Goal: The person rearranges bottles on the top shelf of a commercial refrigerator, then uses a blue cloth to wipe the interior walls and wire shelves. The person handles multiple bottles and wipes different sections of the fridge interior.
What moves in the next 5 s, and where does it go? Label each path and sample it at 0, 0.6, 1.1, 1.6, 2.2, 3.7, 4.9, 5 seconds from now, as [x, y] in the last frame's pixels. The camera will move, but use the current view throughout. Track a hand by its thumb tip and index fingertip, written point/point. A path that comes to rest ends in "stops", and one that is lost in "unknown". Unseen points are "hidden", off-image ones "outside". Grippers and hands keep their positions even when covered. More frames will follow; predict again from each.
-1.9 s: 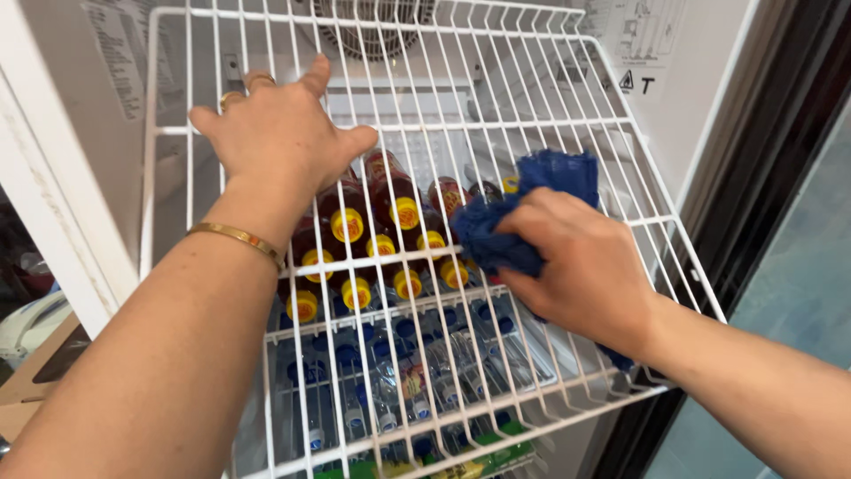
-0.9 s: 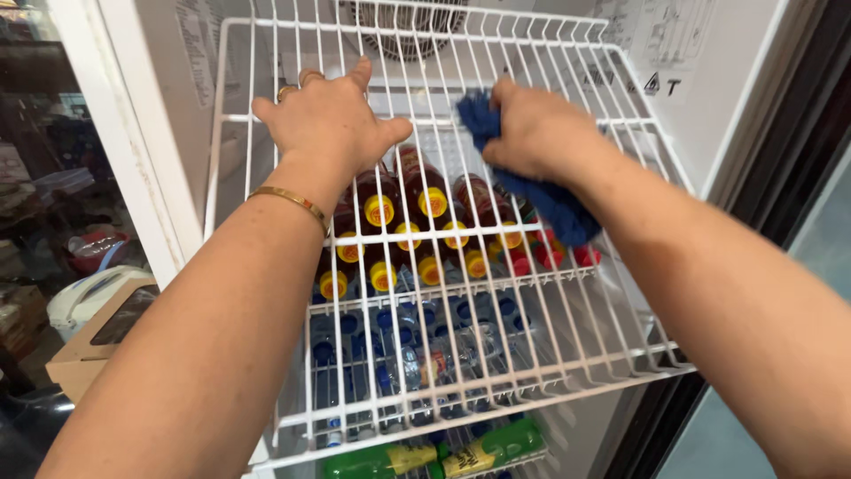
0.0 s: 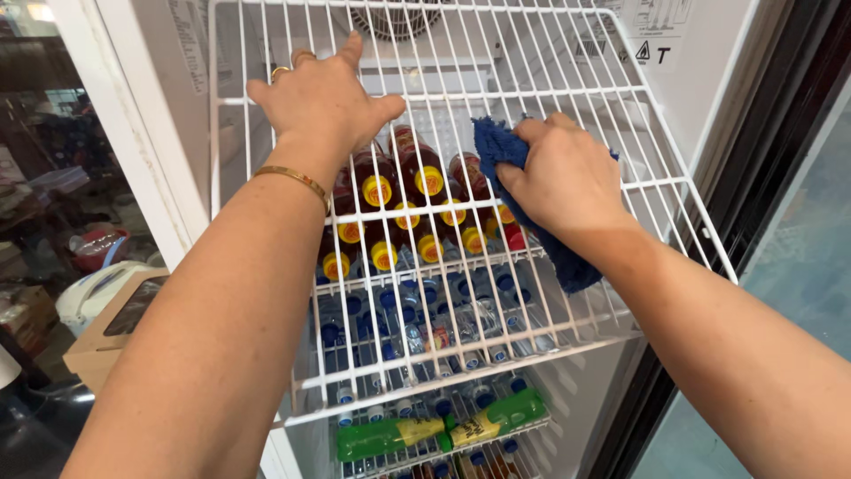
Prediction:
blue cloth: [529, 206] [525, 182] [506, 209] [513, 231] [495, 154] [455, 70] outside outside
left hand: [393, 109]/[352, 35] [393, 110]/[353, 37] [393, 112]/[351, 39] [393, 112]/[350, 32] [397, 116]/[352, 32] [357, 78]/[341, 34] stops
right hand: [502, 171]/[516, 144] [497, 139]/[510, 127] [478, 173]/[499, 161] [479, 187]/[496, 178] [463, 115]/[489, 104] [421, 39]/[435, 21] outside outside

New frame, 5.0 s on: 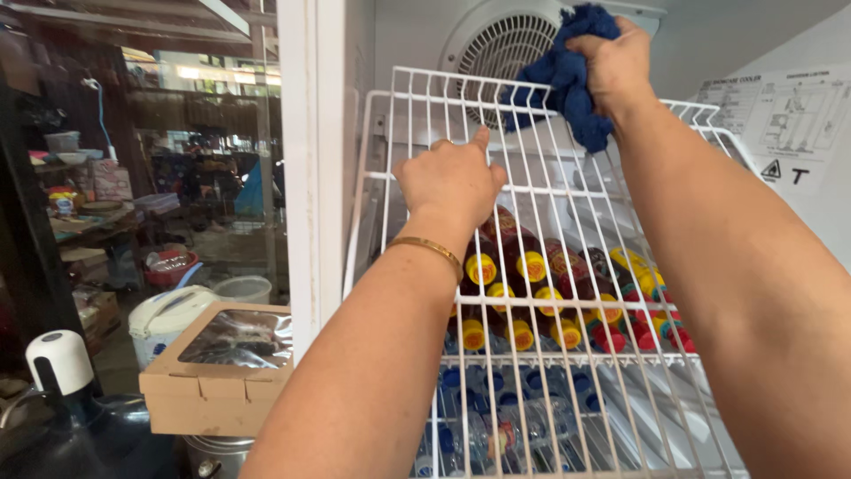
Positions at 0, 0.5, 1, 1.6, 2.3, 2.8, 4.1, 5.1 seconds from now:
blue cloth: [569, 77] [538, 107] [570, 302] [589, 232] [575, 244] [586, 309] [602, 414] [540, 262]
white wire shelf: [569, 250] [560, 249] [574, 252] [577, 257] [595, 257] [583, 254] [575, 258] [574, 260]
left hand: [493, 167]/[482, 129] [464, 172]/[471, 137] [457, 175]/[439, 111] [472, 177]/[449, 116] [472, 169]/[450, 117] [478, 169]/[450, 117] [466, 169]/[447, 111] [468, 160]/[449, 118]
right hand: [571, 37]/[580, 23] [503, 137]/[506, 118] [539, 359]/[540, 333] [515, 219]/[529, 196] [509, 201]/[532, 175] [531, 270]/[542, 249] [563, 405]/[577, 362] [509, 233]/[522, 226]

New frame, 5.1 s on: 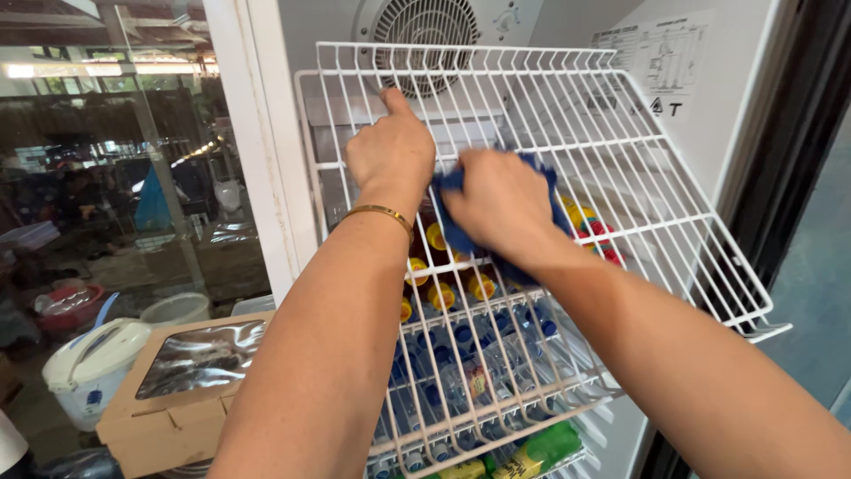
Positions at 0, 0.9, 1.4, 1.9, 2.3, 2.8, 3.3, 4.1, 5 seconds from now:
blue cloth: [485, 213] [481, 189] [475, 178] [476, 175] [505, 227] [483, 200] [474, 137] [463, 200] [471, 220]
left hand: [402, 131]/[375, 91] [400, 165]/[395, 132] [404, 96]/[387, 65] [362, 132]/[334, 84] [359, 136]/[345, 85] [358, 136]/[343, 87] [365, 141]/[346, 93] [369, 157]/[366, 116] [370, 148]/[345, 112]
right hand: [454, 193]/[464, 184] [440, 156]/[446, 135] [433, 156]/[443, 132] [427, 156]/[440, 139] [442, 263]/[449, 243] [427, 217]/[433, 198] [408, 127]/[422, 110] [432, 233]/[416, 207] [445, 245]/[433, 215]

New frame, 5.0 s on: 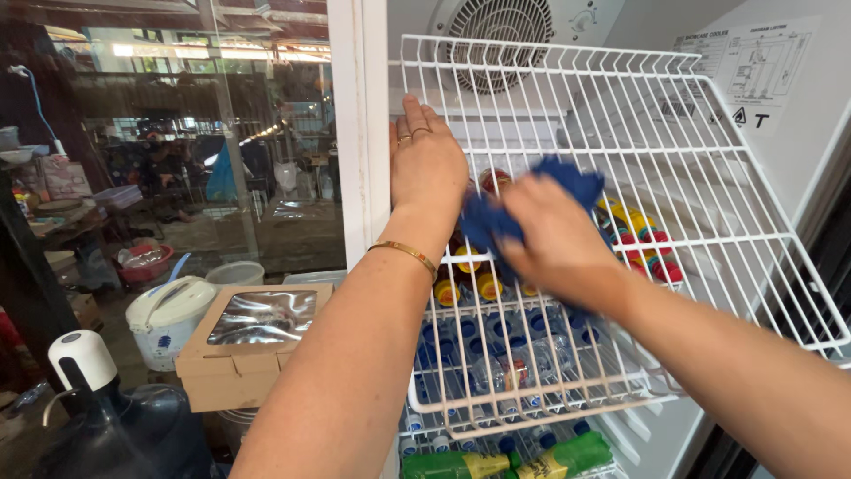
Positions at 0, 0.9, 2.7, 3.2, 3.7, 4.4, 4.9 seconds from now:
blue cloth: [535, 213] [548, 257] [529, 353] [776, 364] [681, 343] [778, 343] [801, 329]
white wire shelf: [582, 206] [573, 203] [571, 203] [585, 209] [603, 217] [597, 213] [592, 218]
left hand: [439, 139]/[420, 104] [489, 154]/[429, 103] [485, 144]/[441, 155] unknown
right hand: [506, 235]/[498, 204] [549, 306]/[525, 283] [452, 435]/[458, 422] [750, 335]/[768, 325] [635, 402]/[626, 358] [745, 369]/[734, 333] [789, 358]/[786, 323]

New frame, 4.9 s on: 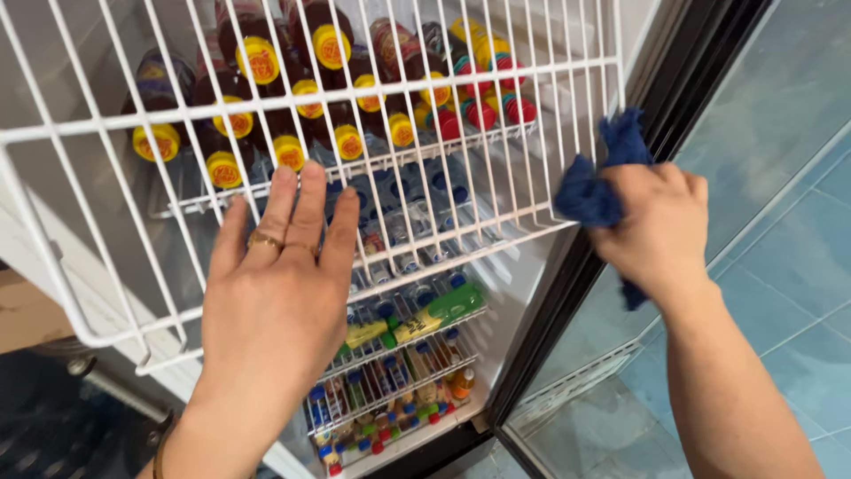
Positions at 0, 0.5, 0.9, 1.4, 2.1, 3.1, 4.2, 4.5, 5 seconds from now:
blue cloth: [605, 193] [450, 254] [610, 214] [547, 246] [530, 261] [634, 223] [602, 201] [594, 199] [556, 215]
white wire shelf: [352, 53] [377, 55] [374, 60] [375, 64] [361, 80] [359, 75] [373, 62] [378, 60] [386, 63]
left hand: [319, 260]/[342, 198] [313, 265]/[337, 209] [322, 267]/[342, 206] [331, 269]/[349, 215] [421, 298]/[440, 241] [463, 270]/[460, 229] [459, 268]/[461, 233] [456, 267]/[457, 234] [454, 265]/[448, 228]
right hand: [590, 224]/[592, 188] [442, 308]/[426, 268] [588, 234]/[594, 199] [532, 285]/[538, 242] [524, 277]/[498, 243] [560, 210]/[563, 160] [533, 201]/[528, 177] [544, 254]/[521, 241] [532, 282]/[500, 260]

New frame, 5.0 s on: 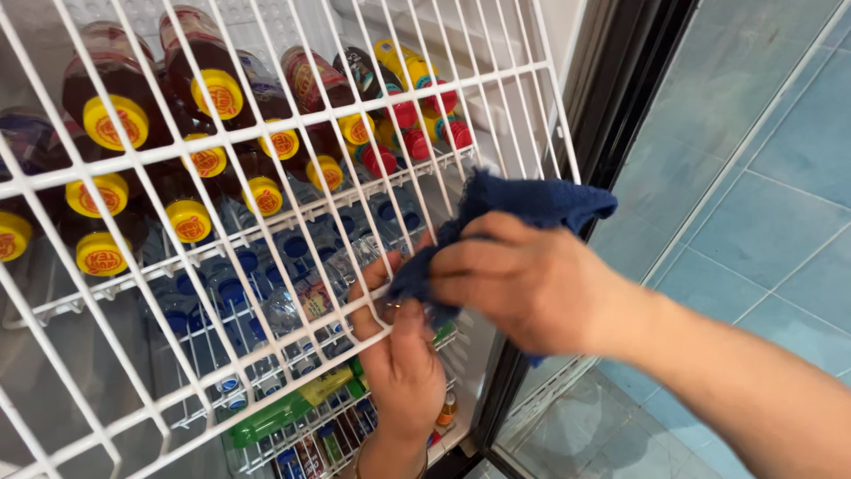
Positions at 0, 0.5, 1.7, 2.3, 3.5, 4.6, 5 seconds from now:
blue cloth: [505, 233] [610, 216] [577, 252] [599, 241] [613, 231] [621, 287] [603, 285]
white wire shelf: [293, 87] [304, 85] [307, 81] [326, 76] [336, 76] [343, 81] [346, 78]
left hand: [405, 301]/[393, 259] [403, 299]/[399, 269] [394, 299]/[398, 271] [394, 301]/[397, 272] [385, 298]/[389, 269] stops
right hand: [491, 308]/[453, 291] [578, 209]/[562, 191] [542, 258]/[515, 232] [593, 140]/[595, 88] [558, 140]/[518, 96] [635, 216]/[601, 198] [579, 240]/[564, 221]

